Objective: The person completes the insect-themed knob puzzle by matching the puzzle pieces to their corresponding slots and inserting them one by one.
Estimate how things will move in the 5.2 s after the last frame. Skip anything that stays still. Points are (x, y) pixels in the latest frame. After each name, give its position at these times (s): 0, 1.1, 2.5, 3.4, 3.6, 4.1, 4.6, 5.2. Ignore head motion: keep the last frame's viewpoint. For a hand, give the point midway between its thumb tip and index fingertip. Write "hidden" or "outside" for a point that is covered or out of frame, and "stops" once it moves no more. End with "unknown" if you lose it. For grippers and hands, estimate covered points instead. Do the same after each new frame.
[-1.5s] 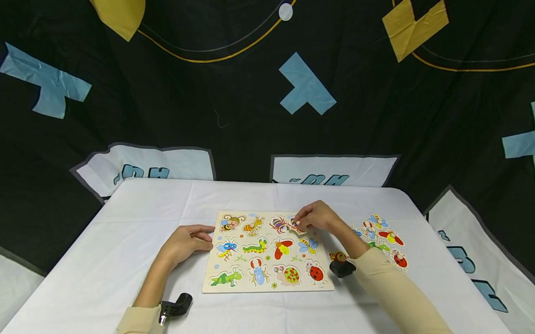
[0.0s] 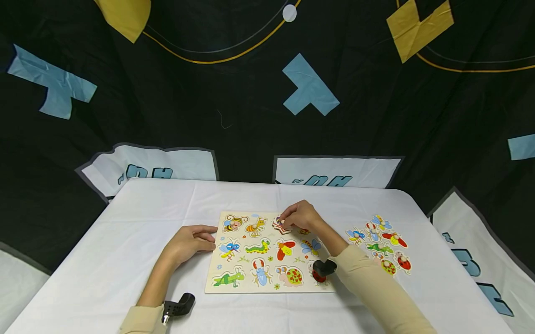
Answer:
right hand: (276, 222) (273, 224) (279, 222) (303, 226) (310, 231) (323, 239) (332, 249) (337, 260)

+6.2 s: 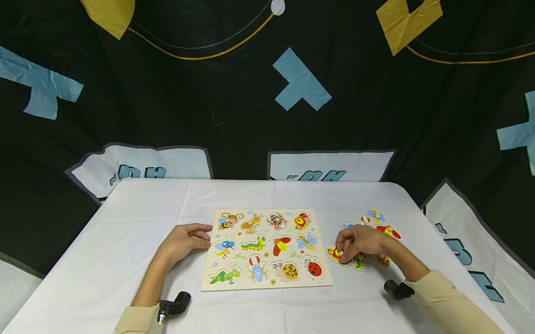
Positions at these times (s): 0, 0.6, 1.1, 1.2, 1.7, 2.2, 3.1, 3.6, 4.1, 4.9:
red and yellow butterfly puzzle piece: (339, 255) (339, 255) (339, 255) (339, 255) (338, 255) (336, 251) (320, 237) (314, 230) (305, 224) (302, 221)
right hand: (333, 254) (332, 254) (332, 253) (332, 253) (331, 252) (329, 247) (315, 234) (309, 227) (301, 220) (296, 216)

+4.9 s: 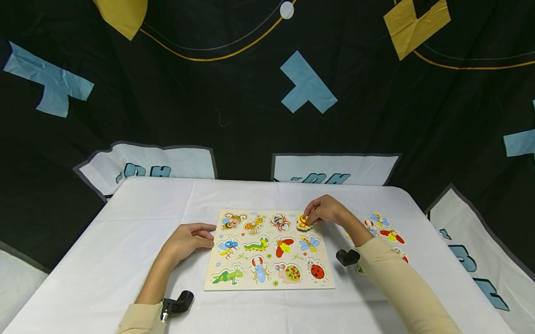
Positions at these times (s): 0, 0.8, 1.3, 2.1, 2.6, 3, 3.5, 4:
right hand: (299, 218) (298, 219) (297, 221) (297, 221) (297, 221) (297, 221) (304, 220) (313, 220)

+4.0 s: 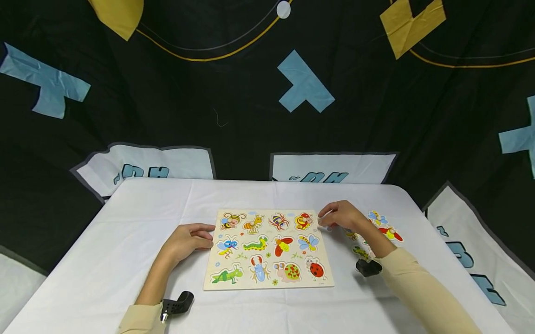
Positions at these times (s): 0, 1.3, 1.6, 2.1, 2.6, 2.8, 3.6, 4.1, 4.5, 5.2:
right hand: (312, 219) (342, 224) (343, 227) (342, 231) (344, 231) (343, 232) (344, 231) (343, 232) (343, 231) (340, 229)

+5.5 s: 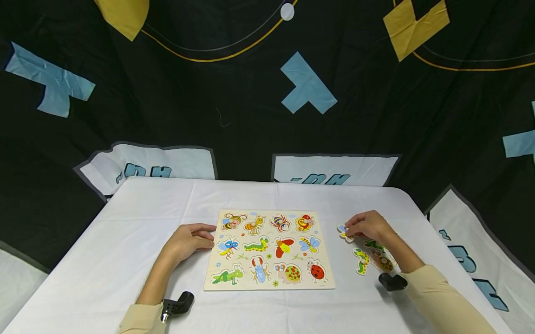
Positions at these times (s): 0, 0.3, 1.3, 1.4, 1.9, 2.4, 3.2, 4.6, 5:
blue mosquito puzzle piece: (345, 232) (341, 230) (326, 230) (323, 230) (315, 229) (303, 228) (284, 228) (258, 233) (248, 238)
right hand: (339, 230) (334, 227) (318, 226) (317, 225) (308, 225) (297, 224) (278, 227) (251, 232) (243, 236)

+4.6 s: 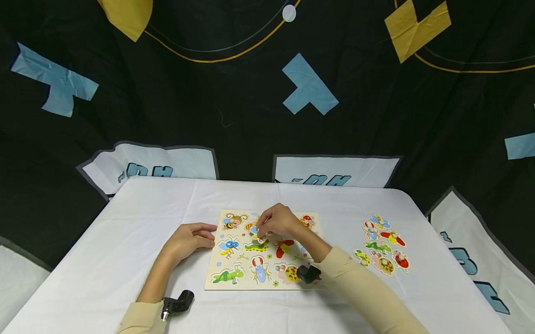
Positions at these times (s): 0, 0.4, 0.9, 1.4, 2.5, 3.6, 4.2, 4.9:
blue mosquito puzzle piece: (258, 233) (248, 238) (238, 241) (229, 245) stops
right hand: (252, 232) (243, 236) (232, 239) (225, 242) (220, 247) stops

